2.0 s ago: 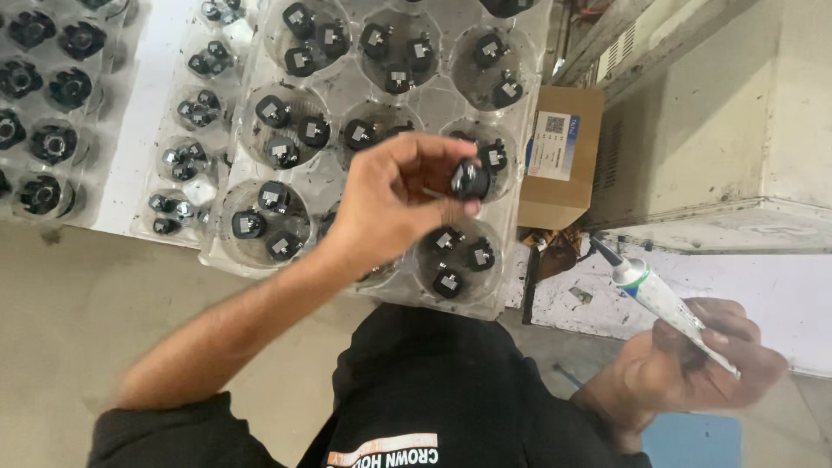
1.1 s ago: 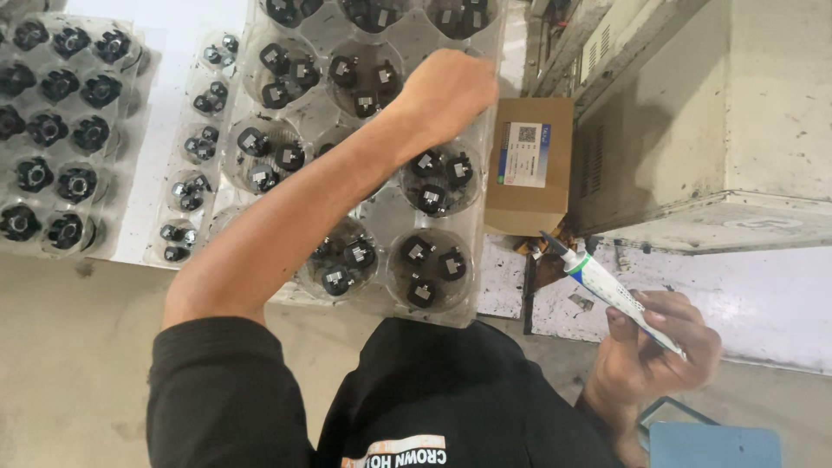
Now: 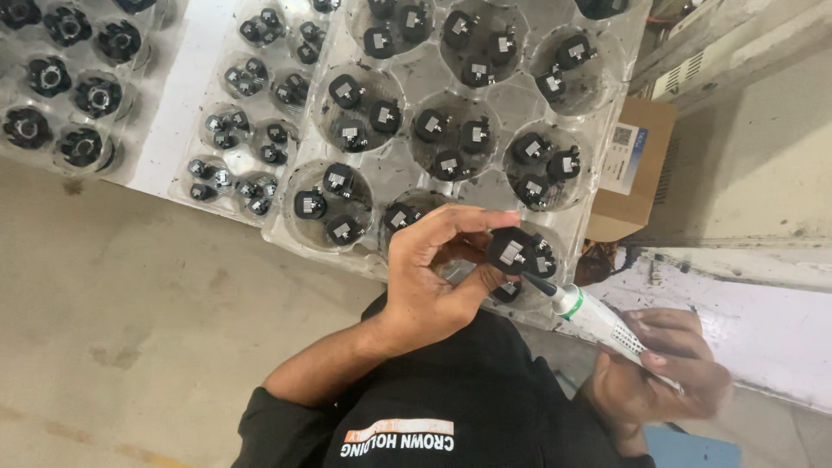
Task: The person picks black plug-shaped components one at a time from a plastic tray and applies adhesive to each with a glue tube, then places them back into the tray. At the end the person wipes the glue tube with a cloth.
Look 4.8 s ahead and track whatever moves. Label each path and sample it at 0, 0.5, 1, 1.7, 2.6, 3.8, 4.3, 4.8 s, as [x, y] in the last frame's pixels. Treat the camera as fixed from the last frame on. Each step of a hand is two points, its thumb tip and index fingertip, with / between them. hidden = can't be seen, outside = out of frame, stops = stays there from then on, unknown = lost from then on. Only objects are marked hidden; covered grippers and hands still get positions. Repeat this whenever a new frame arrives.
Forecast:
white and blue glue tube: [601, 325] [598, 312] [601, 320] [566, 316] [550, 309] [690, 335] [700, 317] [692, 299]
black plug-shaped component: [511, 250] [513, 244] [515, 250] [479, 241] [472, 260] [559, 92] stops
left hand: [507, 268]/[511, 218] [504, 265]/[516, 213] [505, 272]/[520, 219] [479, 267]/[485, 214] [457, 280]/[477, 241] [541, 100]/[556, 79] unknown
right hand: [613, 325]/[657, 344] [619, 324]/[652, 356] [641, 327]/[659, 365] [602, 319]/[623, 360] [577, 306]/[607, 349] [706, 342]/[747, 383] [714, 330]/[750, 364] [698, 314]/[733, 328]

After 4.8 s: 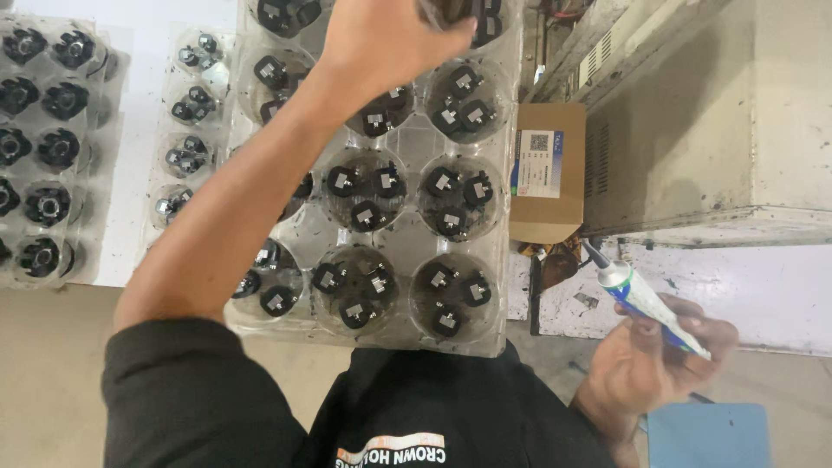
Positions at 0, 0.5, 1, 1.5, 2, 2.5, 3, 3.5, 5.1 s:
white and blue glue tube: [641, 300] [508, 332] [470, 373] [422, 379] [395, 382] [374, 388] [368, 361] [385, 351] [685, 307]
black plug-shaped component: [446, 9] [378, 288] [339, 320] [308, 331] [276, 334] [267, 341] [265, 337] [281, 323] hidden
left hand: [452, 50]/[434, 17] [393, 310]/[373, 264] [349, 335]/[332, 291] [314, 347]/[300, 301] [284, 352]/[266, 306] [266, 364]/[272, 312] [251, 359]/[273, 311] [263, 338]/[294, 301] unknown
right hand: [647, 316]/[685, 323] [516, 345]/[564, 349] [483, 378]/[523, 397] [433, 413]/[466, 418] [400, 415]/[432, 421] [372, 390]/[410, 415] [382, 360]/[404, 398] [409, 355]/[424, 382] [695, 323]/[741, 347]

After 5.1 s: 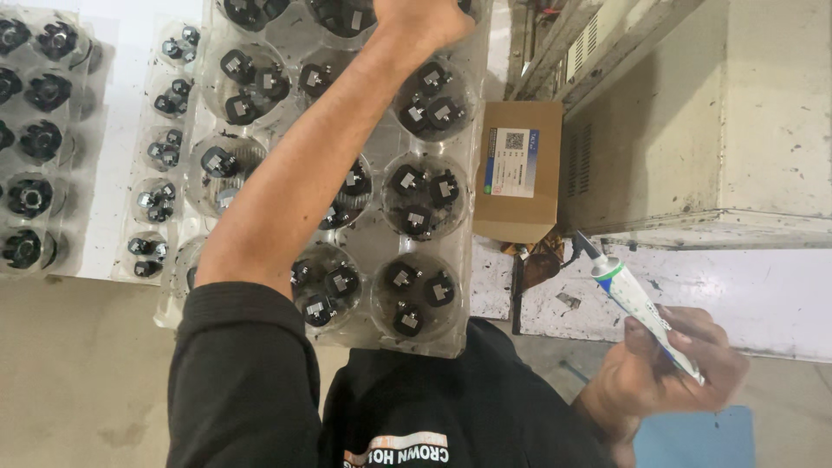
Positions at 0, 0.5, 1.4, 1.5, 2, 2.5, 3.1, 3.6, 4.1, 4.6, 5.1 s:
white and blue glue tube: [634, 300] [596, 291] [488, 338] [490, 340] [494, 345] [496, 350] [496, 342] [578, 334] [597, 320] [582, 303] [561, 292]
black plug-shaped component: hidden [402, 227] [377, 293] [380, 295] [382, 292] [401, 310] [396, 309] [398, 217] hidden hidden hidden
right hand: [642, 317]/[686, 340] [598, 303]/[632, 311] [514, 334]/[538, 366] [518, 337]/[539, 373] [527, 341]/[543, 375] [509, 349]/[553, 383] [510, 339]/[542, 375] [588, 342]/[634, 367] [599, 326]/[637, 357] [584, 315]/[622, 344] [561, 301]/[601, 326]

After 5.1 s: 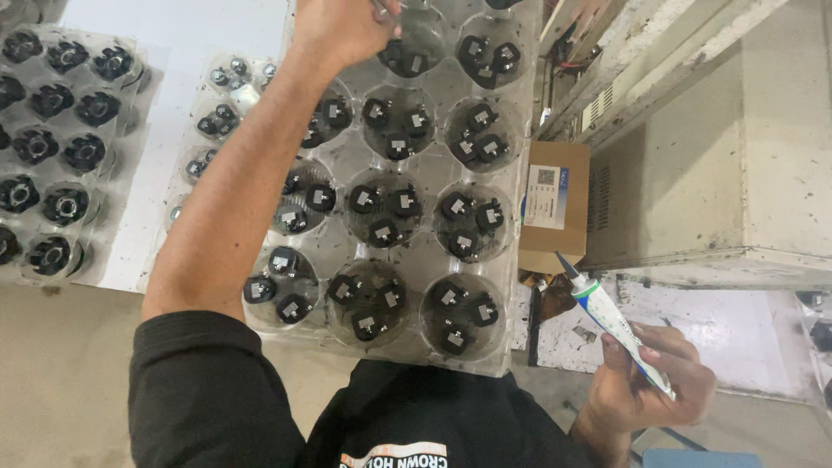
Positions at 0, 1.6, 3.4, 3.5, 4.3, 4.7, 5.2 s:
white and blue glue tube: [611, 320] [533, 331] hidden [684, 414] outside outside outside
left hand: [395, 31]/[390, 18] [339, 37]/[327, 13] [358, 453]/[368, 442] outside outside outside outside
right hand: [612, 329]/[652, 354] [534, 344]/[563, 371] unknown

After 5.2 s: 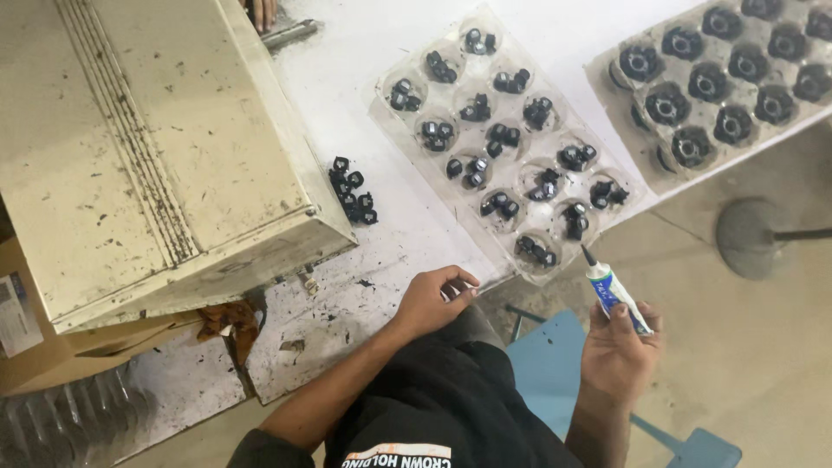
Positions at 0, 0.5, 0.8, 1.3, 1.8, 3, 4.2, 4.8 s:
white and blue glue tube: [615, 295] [625, 159] [663, 163] [639, 146] [619, 149] [582, 240] [567, 264] [572, 256]
left hand: [471, 295]/[474, 287] [519, 67]/[492, 27] outside [549, 79]/[540, 57] [494, 229]/[471, 213] [450, 258]/[449, 254] [464, 273]/[455, 260] [458, 273]/[452, 258]
right hand: [624, 309]/[640, 303] [636, 166]/[649, 154] [671, 164]/[679, 156] [642, 152]/[658, 150] [627, 150]/[634, 142] [592, 243]/[601, 235] [577, 265]/[583, 256] [583, 259]/[587, 250]

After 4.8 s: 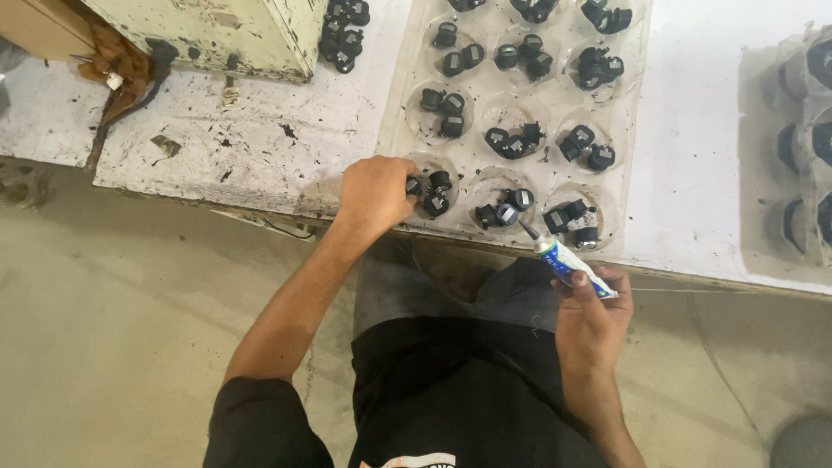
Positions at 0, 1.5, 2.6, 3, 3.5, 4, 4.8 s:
white and blue glue tube: [571, 266] outside outside outside hidden hidden hidden
clear plastic tray of components: [523, 62] [493, 54] outside outside outside outside outside
left hand: [411, 198]/[415, 174] [434, 244]/[414, 243] [331, 187]/[279, 163] outside unknown
right hand: [583, 277]/[599, 271] outside outside outside outside outside outside

